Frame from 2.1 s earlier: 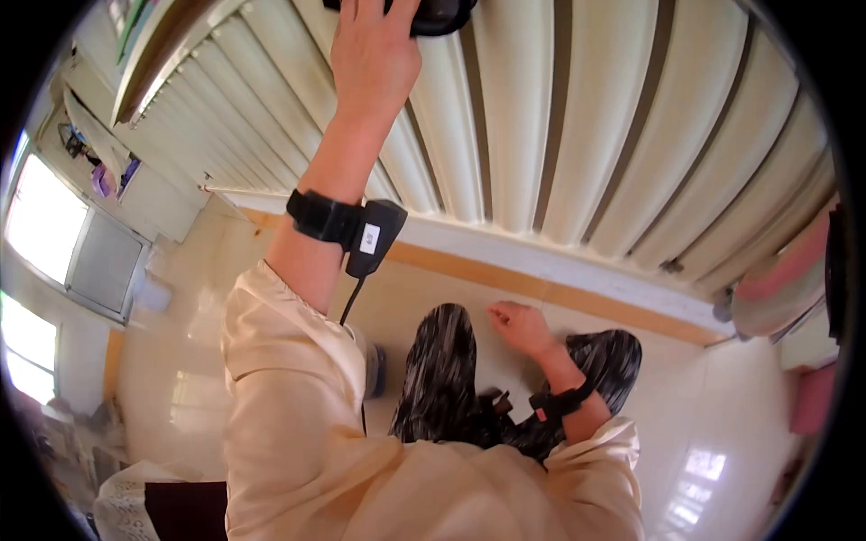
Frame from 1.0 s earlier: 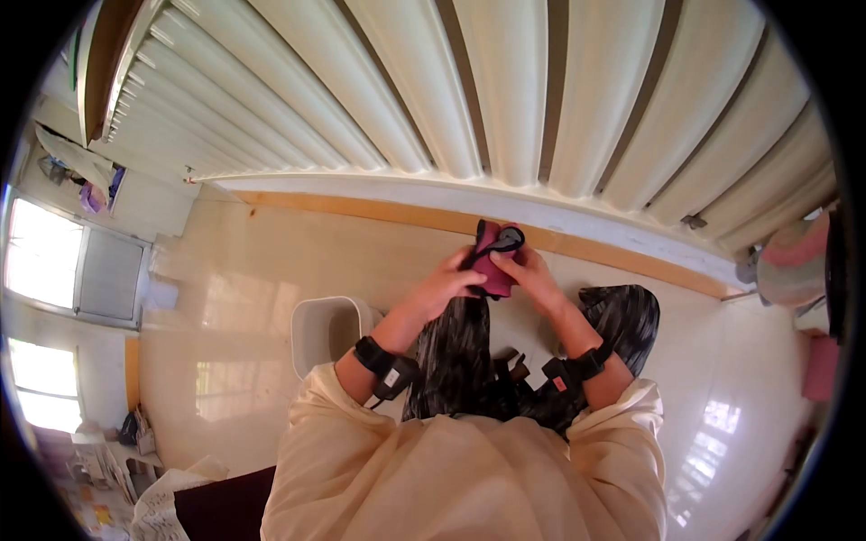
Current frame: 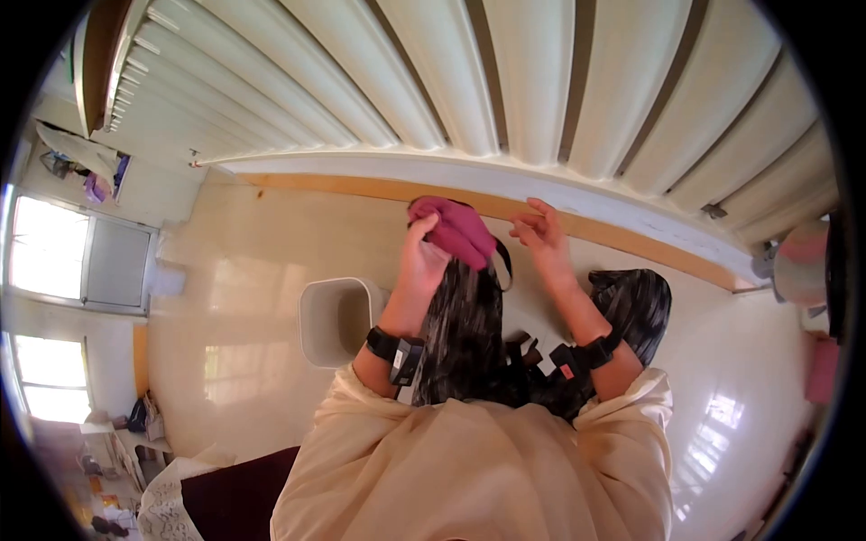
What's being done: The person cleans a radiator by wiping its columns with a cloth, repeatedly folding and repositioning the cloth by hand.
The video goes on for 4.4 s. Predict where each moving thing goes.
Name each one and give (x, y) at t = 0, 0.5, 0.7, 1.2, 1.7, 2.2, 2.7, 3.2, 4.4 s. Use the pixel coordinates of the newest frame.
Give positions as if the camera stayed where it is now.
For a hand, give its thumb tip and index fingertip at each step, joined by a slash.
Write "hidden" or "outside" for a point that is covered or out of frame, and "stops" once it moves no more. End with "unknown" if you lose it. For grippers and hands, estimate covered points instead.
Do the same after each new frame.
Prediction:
magenta and dark gray cloth: (455, 231) (426, 171) (430, 174) (439, 171) (438, 166) (445, 164) (445, 167) (449, 232) (490, 222)
left hand: (433, 218)/(440, 201) (436, 181)/(423, 158) (440, 190)/(435, 168) (447, 191)/(443, 166) (439, 189)/(438, 165) (448, 183)/(443, 161) (450, 185)/(446, 164) (429, 222)/(442, 204) (487, 218)/(480, 197)
right hand: (516, 225)/(526, 203) (516, 233)/(520, 213) (514, 237)/(517, 216) (510, 239)/(514, 220) (504, 246)/(508, 225) (503, 247)/(507, 227) (499, 251)/(504, 232) (501, 243)/(502, 224) (519, 236)/(522, 204)

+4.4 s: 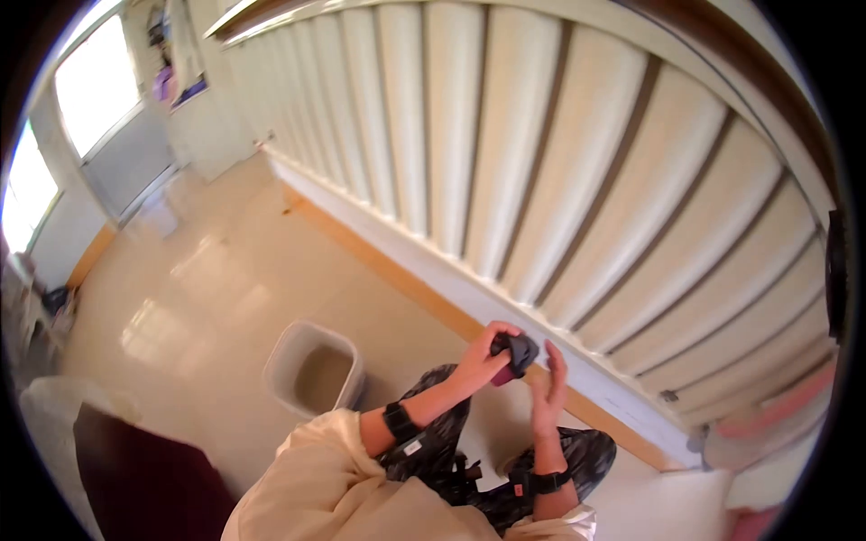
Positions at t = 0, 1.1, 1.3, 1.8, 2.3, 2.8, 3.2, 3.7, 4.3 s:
magenta and dark gray cloth: (513, 356) (676, 136) (650, 185) (662, 162) (538, 319) (658, 160) (613, 293) (540, 349) (586, 374)
left hand: (511, 352)/(514, 335) (683, 159)/(719, 145) (666, 203)/(691, 199) (671, 181)/(689, 178) (547, 333)/(558, 328) (644, 137)/(671, 127) (602, 286)/(624, 283) (535, 351)/(542, 332) (481, 386)/(492, 365)
right hand: (530, 374)/(542, 352) (561, 363)/(557, 350) (547, 365)/(545, 354) (536, 371)/(536, 358) (526, 376)/(528, 363) (518, 378)/(522, 365) (518, 380)/(521, 369) (524, 382)/(531, 376) (581, 366)/(608, 345)

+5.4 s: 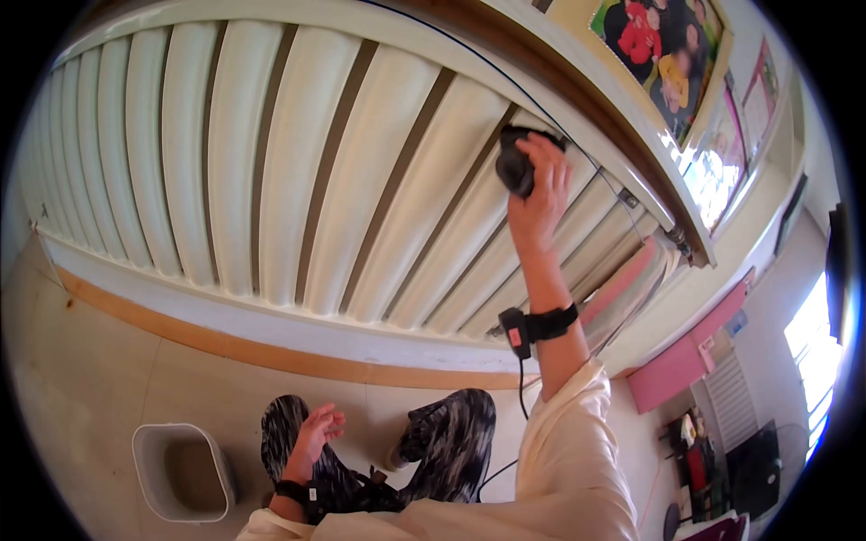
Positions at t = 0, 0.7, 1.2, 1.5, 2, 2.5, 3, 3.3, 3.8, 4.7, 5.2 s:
magenta and dark gray cloth: (525, 158) (474, 234) (412, 332) (475, 253) (415, 325) (416, 343) (356, 383) (341, 385) (202, 187) (266, 4) (246, 19)
left hand: (328, 416)/(332, 406) (329, 417)/(334, 408) (329, 418)/(334, 410) (329, 419)/(334, 409) (332, 419)/(336, 410) (334, 420)/(337, 411) (320, 392)/(328, 383) (339, 382)/(341, 374) (218, 187)/(191, 173) (272, 24)/(246, 2) (239, 46)/outside
right hand: (521, 172)/(520, 148) (468, 246)/(463, 223) (414, 347)/(394, 333) (472, 267)/(456, 247) (413, 334)/(399, 320) (415, 356)/(408, 337) (371, 361)/(350, 360) (342, 391)/(346, 361) (396, 372)/(390, 356) (378, 375)/(376, 370) (374, 381)/(371, 376)

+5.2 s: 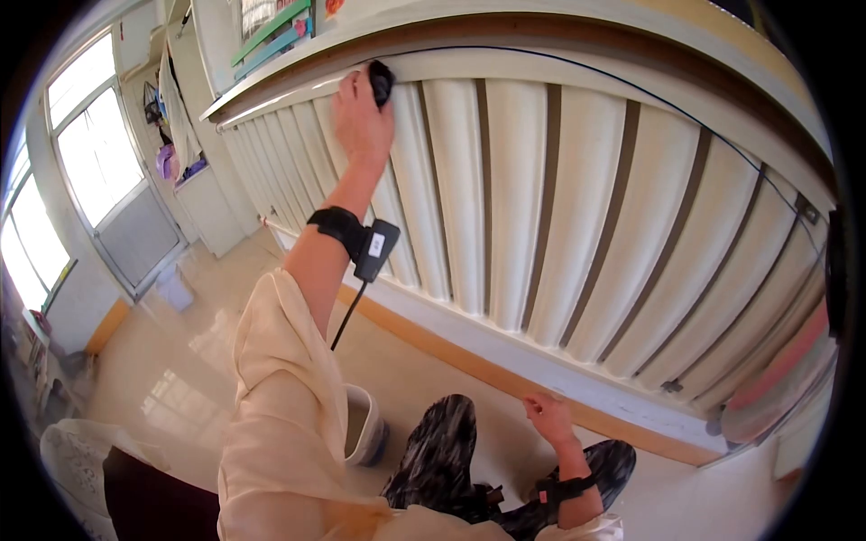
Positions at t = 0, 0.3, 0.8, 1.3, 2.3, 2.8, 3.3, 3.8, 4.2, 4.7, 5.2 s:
magenta and dark gray cloth: (376, 84) (410, 166) (407, 195) (422, 240) (442, 116) (460, 276) (477, 304) (521, 130) (498, 289) (491, 318) (618, 152)
left hand: (383, 103)/(364, 71) (409, 183)/(417, 149) (399, 207)/(406, 181) (413, 251)/(427, 230) (436, 126)/(447, 100) (463, 281)/(476, 271) (465, 303)/(483, 291) (507, 138)/(529, 116) (486, 291)/(505, 277) (481, 320)/(495, 309) (598, 150)/(631, 129)
right hand: (527, 403)/(527, 398) (522, 406)/(521, 400) (519, 412)/(518, 405) (518, 413)/(516, 407) (522, 416)/(519, 410) (514, 423)/(511, 415) (520, 423)/(517, 416) (518, 427)/(517, 420) (511, 431)/(510, 421) (511, 433)/(513, 426) (514, 432)/(517, 426)

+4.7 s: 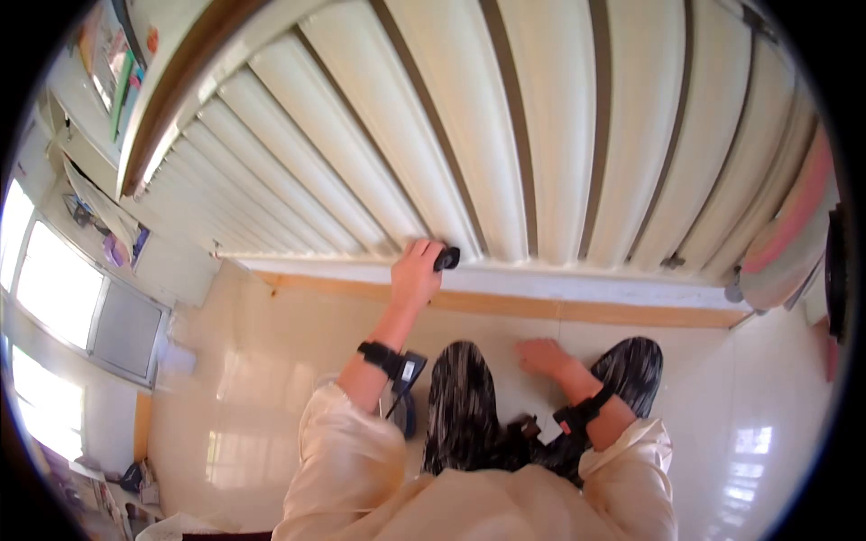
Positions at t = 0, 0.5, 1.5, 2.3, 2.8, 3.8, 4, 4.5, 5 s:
magenta and dark gray cloth: (442, 257) (466, 13) (483, 297) (503, 336) (480, 344) (465, 336) (464, 331) (448, 342) (453, 334)
left hand: (434, 263)/(442, 246) (442, 23)/outside (488, 292)/(480, 277) (474, 330)/(480, 316) (461, 342)/(461, 318) (394, 328)/(410, 319) (400, 334)/(406, 325) (387, 327)/(389, 324) (390, 318)/(391, 317)
right hand: (519, 363)/(520, 354) (522, 361)/(523, 353) (527, 337)/(526, 326) (528, 298)/(528, 303) (510, 324)/(502, 320) (526, 311)/(519, 302) (526, 314)/(523, 305) (516, 341)/(511, 313) (516, 318)/(518, 314)

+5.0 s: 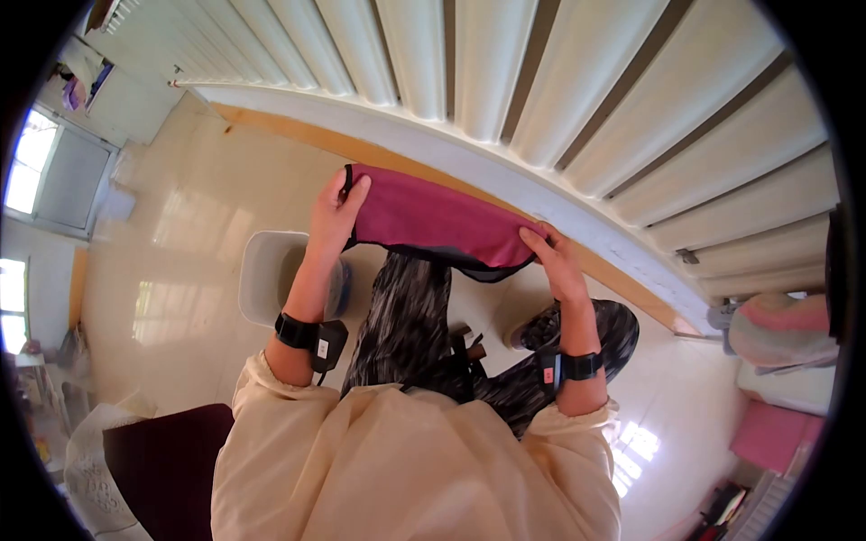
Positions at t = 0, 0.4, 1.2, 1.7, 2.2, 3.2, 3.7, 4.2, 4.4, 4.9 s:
magenta and dark gray cloth: (441, 223) (474, 229) (470, 245) (481, 248) (470, 269) outside hidden (428, 121) (446, 132) hidden
left hand: (368, 180)/(368, 178) (456, 211)/(462, 207) (443, 200)/(473, 202) (466, 240)/(470, 221) (465, 244)/(495, 246) outside unknown
right hand: (521, 231)/(520, 226) (509, 243)/(510, 213) (520, 227)/(500, 217) (497, 238)/(489, 221) (488, 266)/(482, 230) (525, 233)/(521, 220) (510, 241)/(503, 233) (491, 255)/(488, 248) (491, 254)/(488, 244) (498, 253)/(495, 249)

